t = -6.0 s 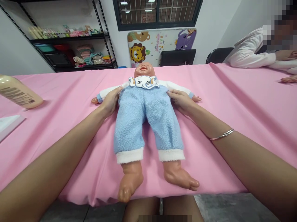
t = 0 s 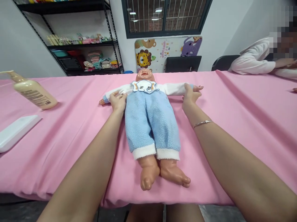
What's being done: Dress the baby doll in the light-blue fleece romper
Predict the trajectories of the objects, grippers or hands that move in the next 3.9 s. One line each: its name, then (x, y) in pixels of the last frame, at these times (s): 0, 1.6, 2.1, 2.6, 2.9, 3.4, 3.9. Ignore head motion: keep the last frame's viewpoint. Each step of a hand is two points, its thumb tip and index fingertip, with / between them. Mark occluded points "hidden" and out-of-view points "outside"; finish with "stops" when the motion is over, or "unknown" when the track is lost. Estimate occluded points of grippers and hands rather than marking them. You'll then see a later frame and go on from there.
left hand: (126, 96)/(120, 92) (130, 102)/(127, 99) unknown
right hand: (186, 86)/(195, 88) (174, 103)/(183, 91) (175, 105)/(180, 95) (175, 106)/(179, 97) stops

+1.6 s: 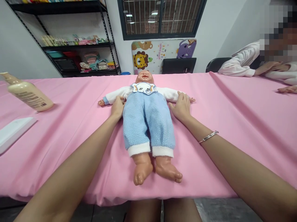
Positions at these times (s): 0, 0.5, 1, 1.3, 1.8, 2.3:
right hand: (170, 104)/(178, 92) (171, 106)/(175, 96) (171, 106)/(174, 98) stops

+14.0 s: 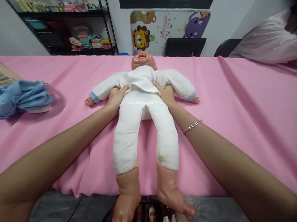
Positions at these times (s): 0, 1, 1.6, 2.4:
left hand: (132, 87)/(129, 88) (125, 88)/(125, 90) (119, 87)/(113, 91) (127, 101)/(122, 102)
right hand: (152, 82)/(154, 82) (158, 83)/(163, 93) (163, 84)/(163, 89) (167, 103)/(167, 103)

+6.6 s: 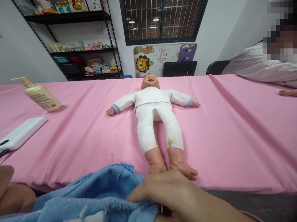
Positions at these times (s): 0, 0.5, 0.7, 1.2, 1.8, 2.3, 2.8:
light-blue fleece romper: (95, 199) (109, 202) (134, 196) (170, 186) (155, 139) (157, 139) (152, 139)
right hand: outside/(117, 211) outside/(105, 173) unknown

